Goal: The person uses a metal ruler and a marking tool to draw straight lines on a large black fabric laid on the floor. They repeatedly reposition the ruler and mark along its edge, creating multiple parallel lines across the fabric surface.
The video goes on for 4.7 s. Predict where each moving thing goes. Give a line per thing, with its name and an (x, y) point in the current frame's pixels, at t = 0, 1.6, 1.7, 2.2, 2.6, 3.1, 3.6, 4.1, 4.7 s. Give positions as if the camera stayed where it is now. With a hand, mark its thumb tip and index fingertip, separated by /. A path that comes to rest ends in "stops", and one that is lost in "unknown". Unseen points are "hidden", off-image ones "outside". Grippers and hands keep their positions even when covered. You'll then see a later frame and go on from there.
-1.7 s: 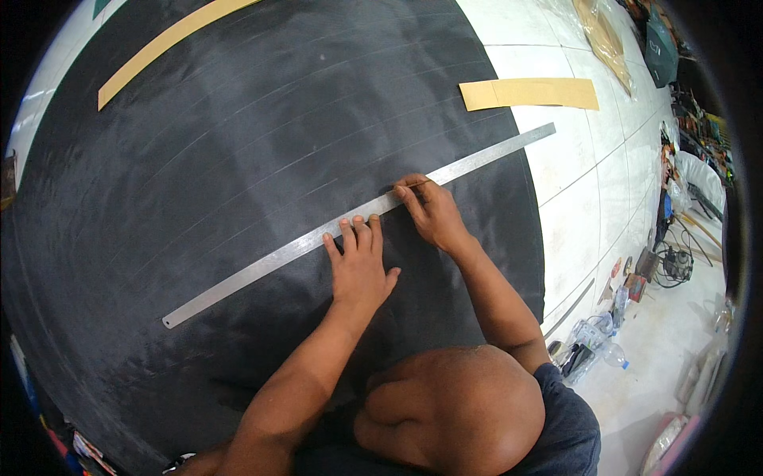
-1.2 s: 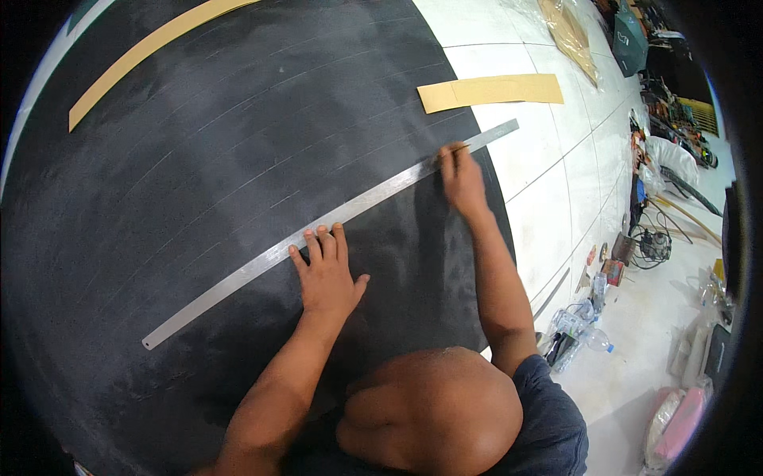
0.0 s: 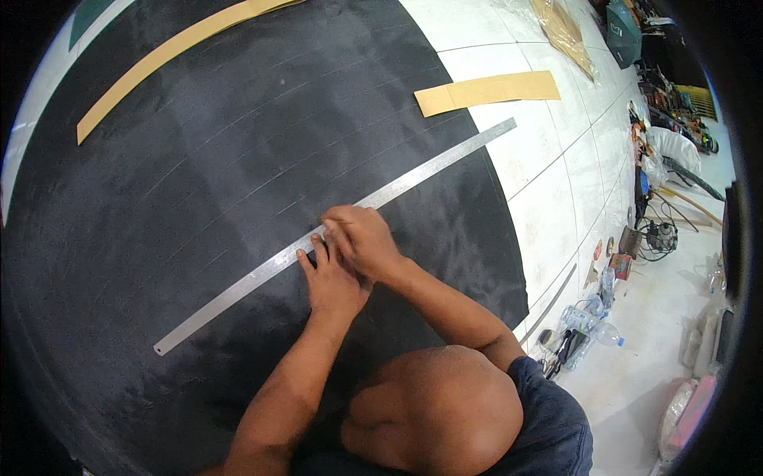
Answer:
long metal ruler: (312, 240) (258, 331) (253, 332) (230, 359) (228, 355) (180, 355) (161, 370) (153, 376) (151, 378)
wide tan cardboard strip: (489, 89) (482, 92) (474, 98) (469, 103) (435, 131) (182, 325) (124, 397) (123, 401) (123, 406)
thin yellow marking pencil: hidden hidden hidden hidden hidden hidden (101, 357) (104, 364) (108, 371)
left hand: (370, 280)/(340, 232) (302, 345)/(274, 317) (298, 344)/(271, 316) (246, 385)/(229, 360) (178, 397)/(154, 404) (148, 379)/(129, 387) (139, 380)/(125, 391) (145, 381)/(125, 392) (146, 383)/(127, 393)
right hand: (329, 226)/(328, 216) (453, 120)/(448, 98) (444, 118)/(438, 97) (409, 124)/(399, 86) (370, 156)/(358, 134) (151, 291)/(141, 271) (113, 369)/(107, 357) (113, 374)/(109, 364) (114, 377)/(109, 369)

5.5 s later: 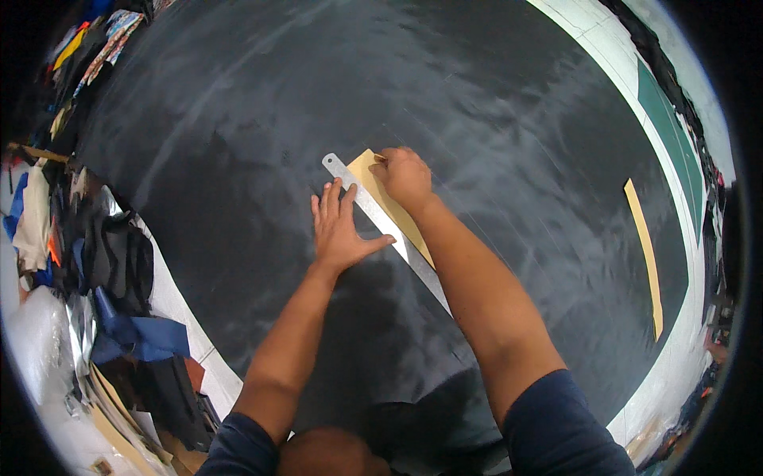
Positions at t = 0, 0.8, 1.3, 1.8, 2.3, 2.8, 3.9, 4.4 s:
long metal ruler: (420, 265) (443, 321) (426, 324) (428, 324) (428, 324) (428, 324) (439, 283) (436, 278)
wide tan cardboard strip: (408, 224) (577, 432) (575, 435) (575, 436) (574, 437) (574, 437) (459, 248) (430, 246)
thin yellow marking pencil: (380, 156) (585, 404) (571, 416) (574, 415) (574, 414) (574, 415) (439, 174) (401, 166)
left hand: (391, 241)/(352, 185) (349, 210)/(326, 162) (330, 189)/(309, 145) (328, 189)/(306, 148) (327, 190)/(304, 149) (328, 192)/(310, 151) (397, 251)/(351, 181) (397, 253)/(352, 184)
right hand: (375, 168)/(382, 158) (578, 407)/(580, 402) (565, 418)/(566, 415) (568, 416)/(570, 414) (568, 416)/(569, 413) (568, 416)/(570, 413) (430, 191)/(436, 184) (394, 181)/(400, 175)

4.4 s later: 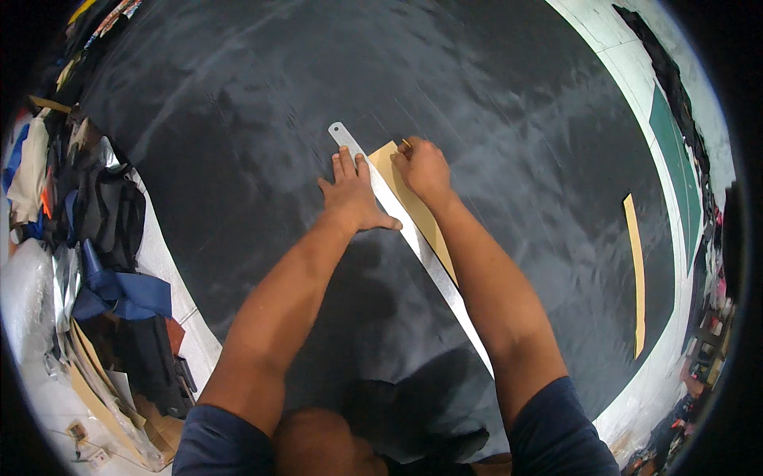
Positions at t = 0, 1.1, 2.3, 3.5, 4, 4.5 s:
long metal ruler: (429, 258) (425, 253) (425, 302) (431, 297) (439, 288) (433, 293)
wide tan cardboard strip: (427, 225) (486, 259) stops
thin yellow marking pencil: (407, 143) (378, 133) hidden hidden hidden (529, 371)
left hand: (393, 228)/(355, 154) (397, 230)/(356, 156) (361, 204)/(336, 144) (365, 202)/(333, 138) (375, 213)/(349, 147) (373, 202)/(341, 138)
right hand: (398, 156)/(404, 152) (379, 125)/(379, 123) (494, 342)/(493, 340) (489, 356)/(495, 352) (363, 168)/(368, 164) (527, 382)/(531, 368)

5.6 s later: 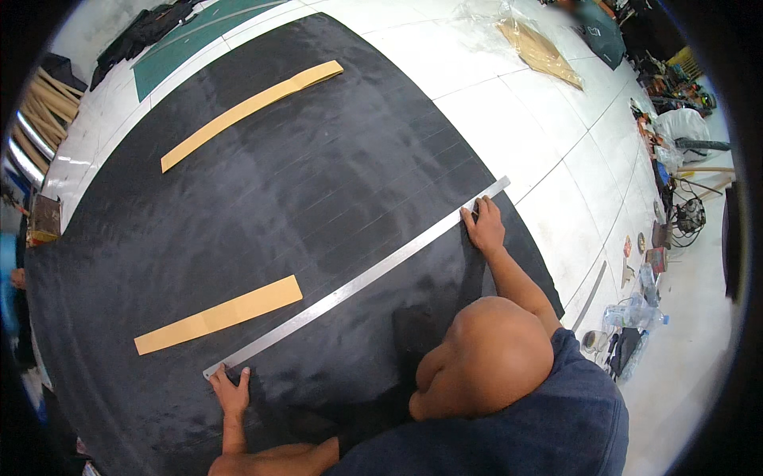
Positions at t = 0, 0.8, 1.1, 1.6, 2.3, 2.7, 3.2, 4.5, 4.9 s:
long metal ruler: (358, 283) (355, 282) (356, 278) (356, 275) (358, 275) (358, 275) (358, 275) (367, 292) (378, 287)
wide tan cardboard strip: (219, 317) (219, 317) (219, 317) (218, 312) (241, 299) (319, 234) (364, 166) (507, 143) (510, 142)
left hand: (245, 372)/(219, 365) (232, 362)/(205, 368) (233, 362)/(205, 366) (229, 343)/(197, 325) (244, 309)/(236, 295) (304, 250)/(296, 240) (326, 232)/(320, 227) (268, 349)/(228, 365) (264, 355)/(226, 368)
right hand: (463, 210)/(478, 200) (466, 210)/(478, 195) (466, 205)/(477, 190) (475, 199)/(486, 186) (389, 238)/(382, 213) (383, 195)/(377, 188) (391, 169)/(373, 147) (472, 158)/(465, 153) (477, 160)/(472, 155)

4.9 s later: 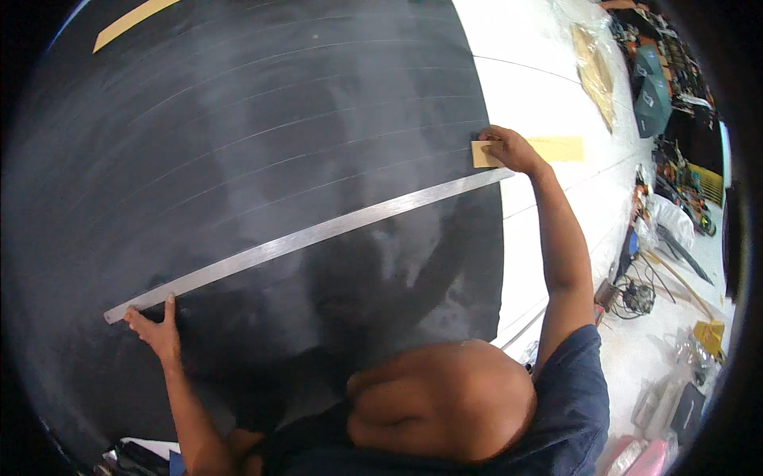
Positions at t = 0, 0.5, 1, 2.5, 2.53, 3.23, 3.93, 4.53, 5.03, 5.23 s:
long metal ruler: (312, 234) (314, 233) (315, 232) (310, 234) (309, 234) (309, 235) (314, 231) (312, 232) (307, 249) (281, 273)
wide tan cardboard strip: (534, 150) (543, 150) (543, 149) (509, 120) stops
thin yellow marking pencil: hidden hidden hidden (401, 211) (396, 213) (425, 201) (513, 174) (466, 202) (413, 232) (355, 265)
left hand: (168, 297)/(128, 306) (167, 295)/(127, 305) (167, 296)/(127, 305) (170, 295)/(128, 303) (170, 295)/(128, 303) (170, 295)/(128, 304) (169, 294)/(126, 303) (169, 295)/(128, 301) (155, 312)/(126, 313) (129, 340)/(108, 340)
right hand: (488, 147)/(485, 139) (500, 152)/(496, 142) (499, 152)/(495, 142) (394, 204)/(386, 199) (388, 207)/(384, 201) (415, 199)/(416, 195) (504, 170)/(502, 170) (386, 218)/(384, 209) (402, 237)/(402, 218) (352, 275)/(347, 257)

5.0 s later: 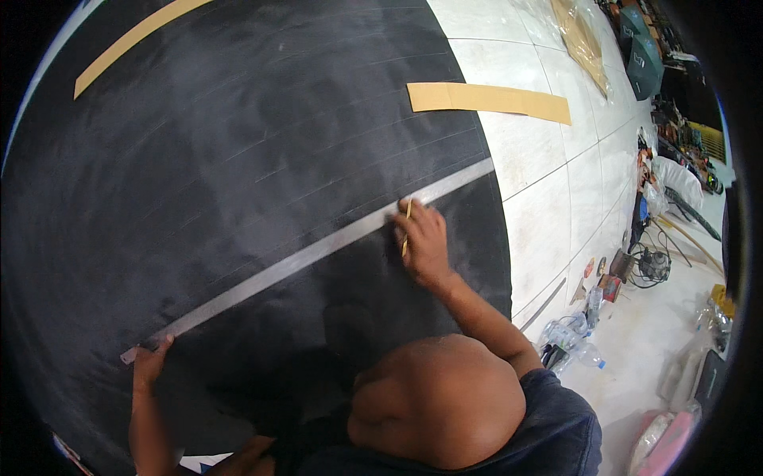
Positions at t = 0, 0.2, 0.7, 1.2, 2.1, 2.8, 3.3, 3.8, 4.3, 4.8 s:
long metal ruler: (308, 256) (286, 283) (250, 306) (247, 308) (255, 308) (211, 326) (175, 317) (167, 318) stops
wide tan cardboard strip: (492, 100) (492, 100) (489, 96) (481, 92) (499, 98) (401, 140) (100, 372) (107, 390) stops
thin yellow marking pencil: (407, 227) (352, 269) hidden hidden hidden hidden hidden hidden hidden hidden
left hand: (168, 338)/(142, 342) (148, 367)/(129, 370) (163, 408)/(153, 408) (169, 366)/(143, 366) (160, 360)/(138, 364) (151, 375)/(130, 384) (130, 364)/(109, 373) stops
right hand: (396, 233)/(393, 215) (350, 279)/(343, 261) (427, 93)/(422, 80) (469, 85)/(468, 77) (453, 83)/(451, 73) (364, 133)/(355, 115) (103, 326)/(98, 310) (95, 354)/(91, 343) (99, 357)/(93, 348) (100, 358)/(94, 348)

